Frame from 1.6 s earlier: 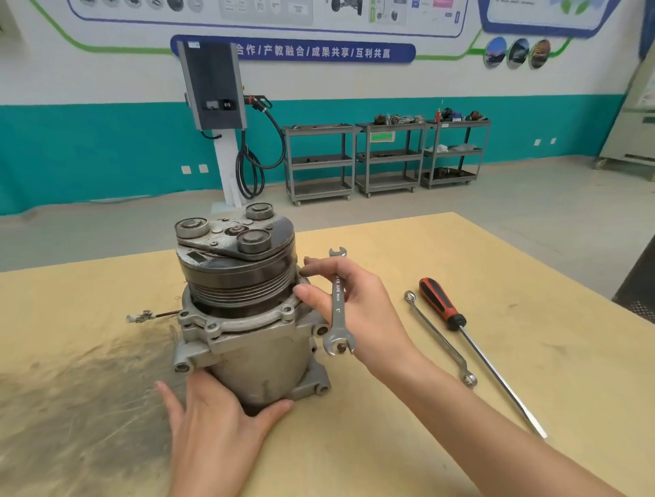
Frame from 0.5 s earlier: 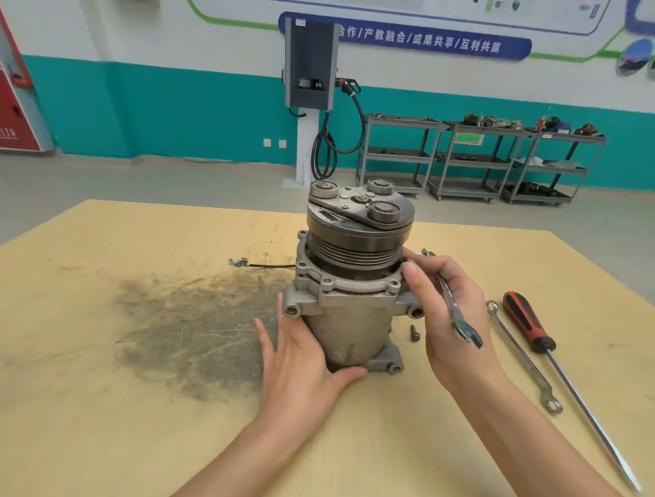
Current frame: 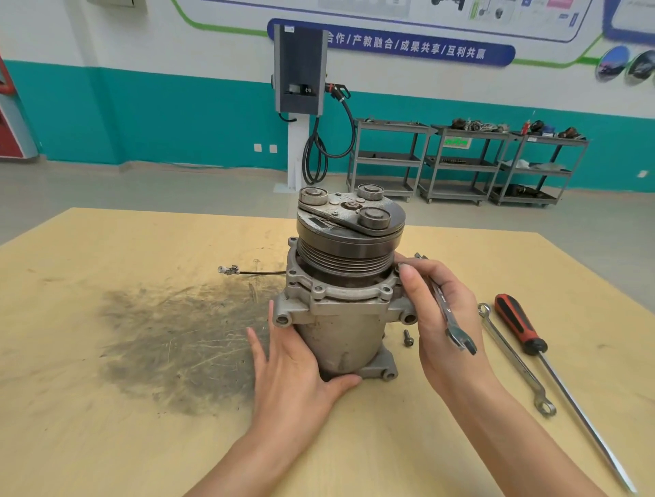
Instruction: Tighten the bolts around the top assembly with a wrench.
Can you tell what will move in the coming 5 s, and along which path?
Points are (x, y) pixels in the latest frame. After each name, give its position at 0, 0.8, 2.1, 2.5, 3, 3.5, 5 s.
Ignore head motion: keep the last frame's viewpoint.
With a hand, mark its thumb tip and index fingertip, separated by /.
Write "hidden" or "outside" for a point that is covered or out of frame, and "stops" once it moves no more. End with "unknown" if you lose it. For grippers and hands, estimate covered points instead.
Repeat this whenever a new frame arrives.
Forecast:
right hand: (403, 269)/(392, 263) (397, 271)/(399, 268) (402, 273)/(394, 261) (404, 271)/(396, 259) (403, 271)/(398, 264) (400, 270)/(407, 262) (400, 273)/(394, 262)

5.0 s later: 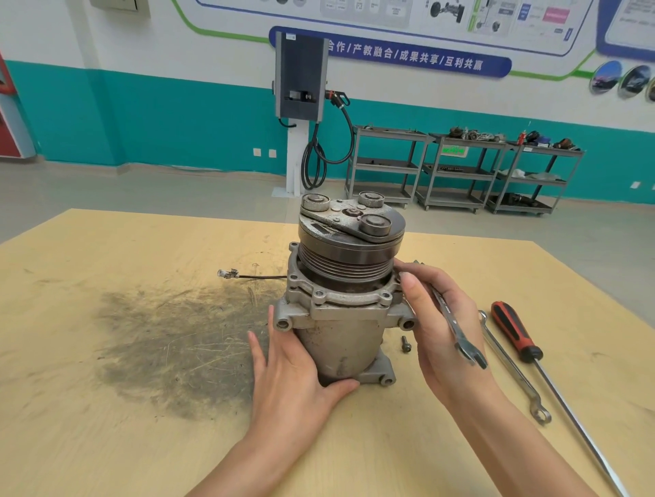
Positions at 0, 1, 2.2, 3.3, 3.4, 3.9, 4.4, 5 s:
silver open-end wrench: (448, 315) (444, 312) (445, 313) (442, 307) (445, 313) (446, 311) (444, 312) (475, 248)
right hand: (400, 279)/(393, 268) (398, 280)/(395, 272) (402, 278)/(393, 270) (392, 275)/(398, 272) (398, 276)/(396, 269) (400, 273)/(396, 269) (400, 275)/(396, 271) (481, 203)/(452, 250)

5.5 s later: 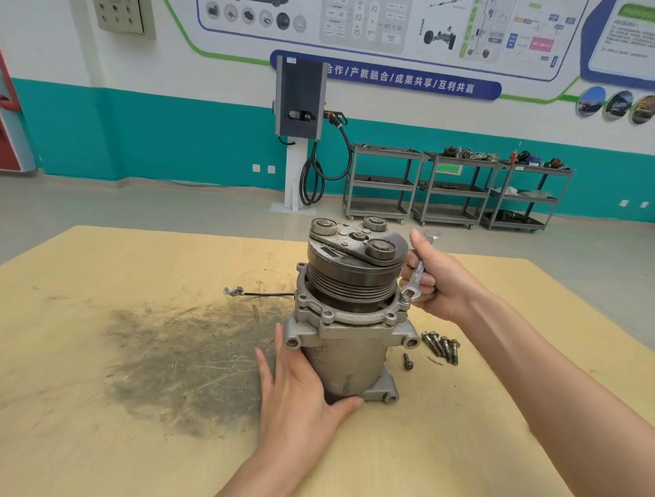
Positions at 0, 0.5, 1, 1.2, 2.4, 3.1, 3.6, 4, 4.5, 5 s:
silver open-end wrench: (420, 268) (427, 276) (449, 275) (455, 282) (433, 327) (439, 264) (433, 271) (410, 264) (431, 281) (470, 304)
right hand: (410, 231)/(413, 266) (418, 242)/(425, 269) (444, 245)/(439, 272) (452, 252)/(441, 280) (385, 283)/(408, 313) (447, 227)/(430, 263) (431, 232)/(427, 269) (400, 226)/(393, 263) (428, 252)/(424, 275) (473, 277)/(442, 299)

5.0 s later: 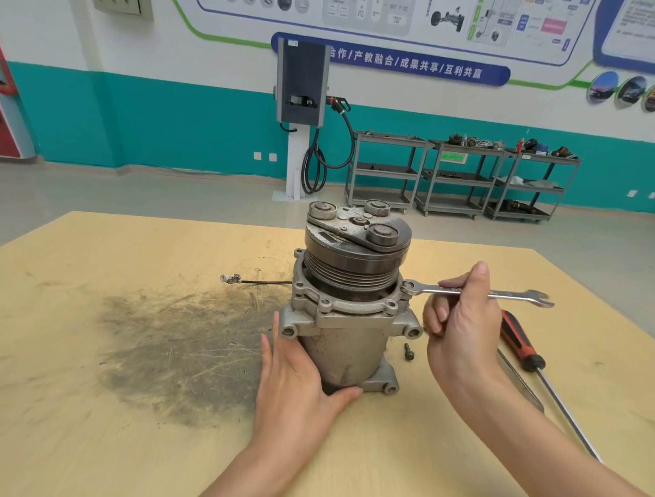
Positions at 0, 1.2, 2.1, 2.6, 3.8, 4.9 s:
silver open-end wrench: (476, 293) (358, 324) (444, 254) (454, 276) (531, 252) (423, 309)
left hand: (367, 382)/(298, 310) (365, 382)/(311, 319) (368, 383)/(300, 315) (368, 382)/(301, 314) (366, 388)/(295, 317) (375, 385)/(304, 308)
right hand: (480, 265)/(446, 288) (329, 298)/(384, 294) (453, 213)/(436, 253) (465, 254)/(435, 273) (505, 233)/(474, 265) (407, 284)/(379, 303)

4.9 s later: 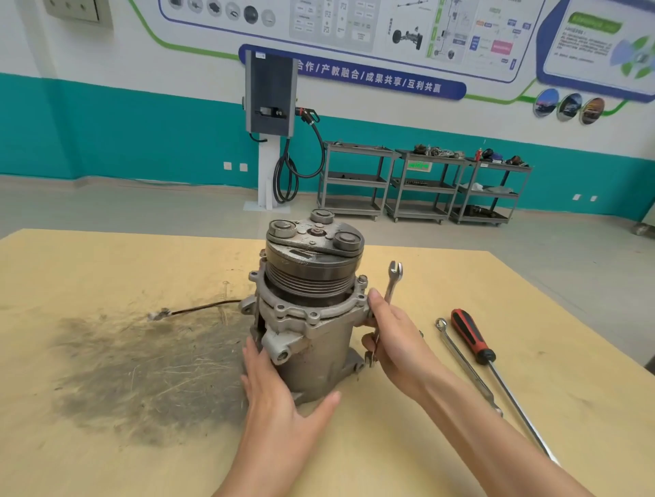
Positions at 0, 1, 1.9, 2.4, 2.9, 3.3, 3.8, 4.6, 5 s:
silver open-end wrench: (384, 313) (398, 324) (407, 309) (394, 262) (388, 258) (388, 259) (385, 267) (378, 270) (370, 275)
short hex bolt: (372, 354) (372, 354) (380, 322) (359, 265) (358, 267) (358, 268) (353, 272) (357, 269) hidden
left hand: (339, 388)/(270, 318) (284, 374)/(259, 385) (219, 354)/(218, 366) (246, 358)/(242, 367) (235, 344)/(226, 354) (323, 380)/(232, 300) (322, 380)/(233, 300) (321, 379)/(242, 302) (319, 380)/(241, 303)
right hand: (368, 290)/(343, 310) (391, 345)/(398, 351) (384, 320)/(386, 319) (361, 260)/(364, 258) (359, 259)/(358, 255) (357, 262)/(358, 259) (351, 270)/(360, 272) (355, 266)/(351, 269) (353, 259)/(342, 256)

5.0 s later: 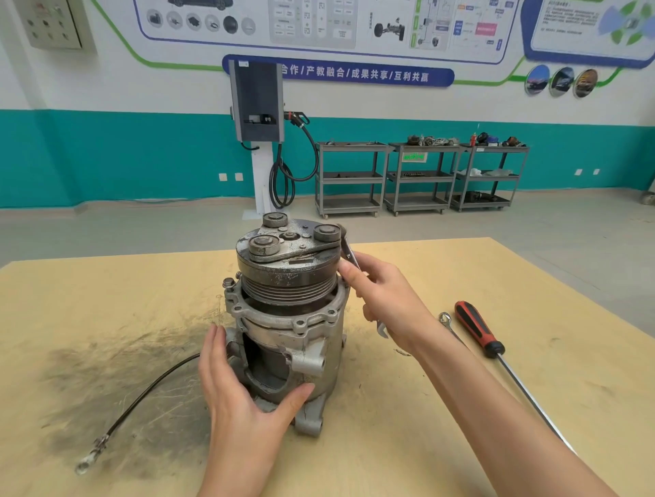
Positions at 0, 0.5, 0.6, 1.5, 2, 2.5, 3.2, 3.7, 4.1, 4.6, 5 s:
silver open-end wrench: (360, 277) (378, 331) (378, 333) (370, 265) stops
right hand: (340, 261)/(329, 259) (340, 257)/(327, 275) (341, 257)/(327, 275) (342, 263)/(336, 264) (344, 263)/(339, 266) (343, 262)/(347, 271) (341, 267)/(339, 266) (345, 267)/(338, 266) (345, 265)/(340, 266) (341, 266)/(344, 273) (341, 267)/(341, 272)

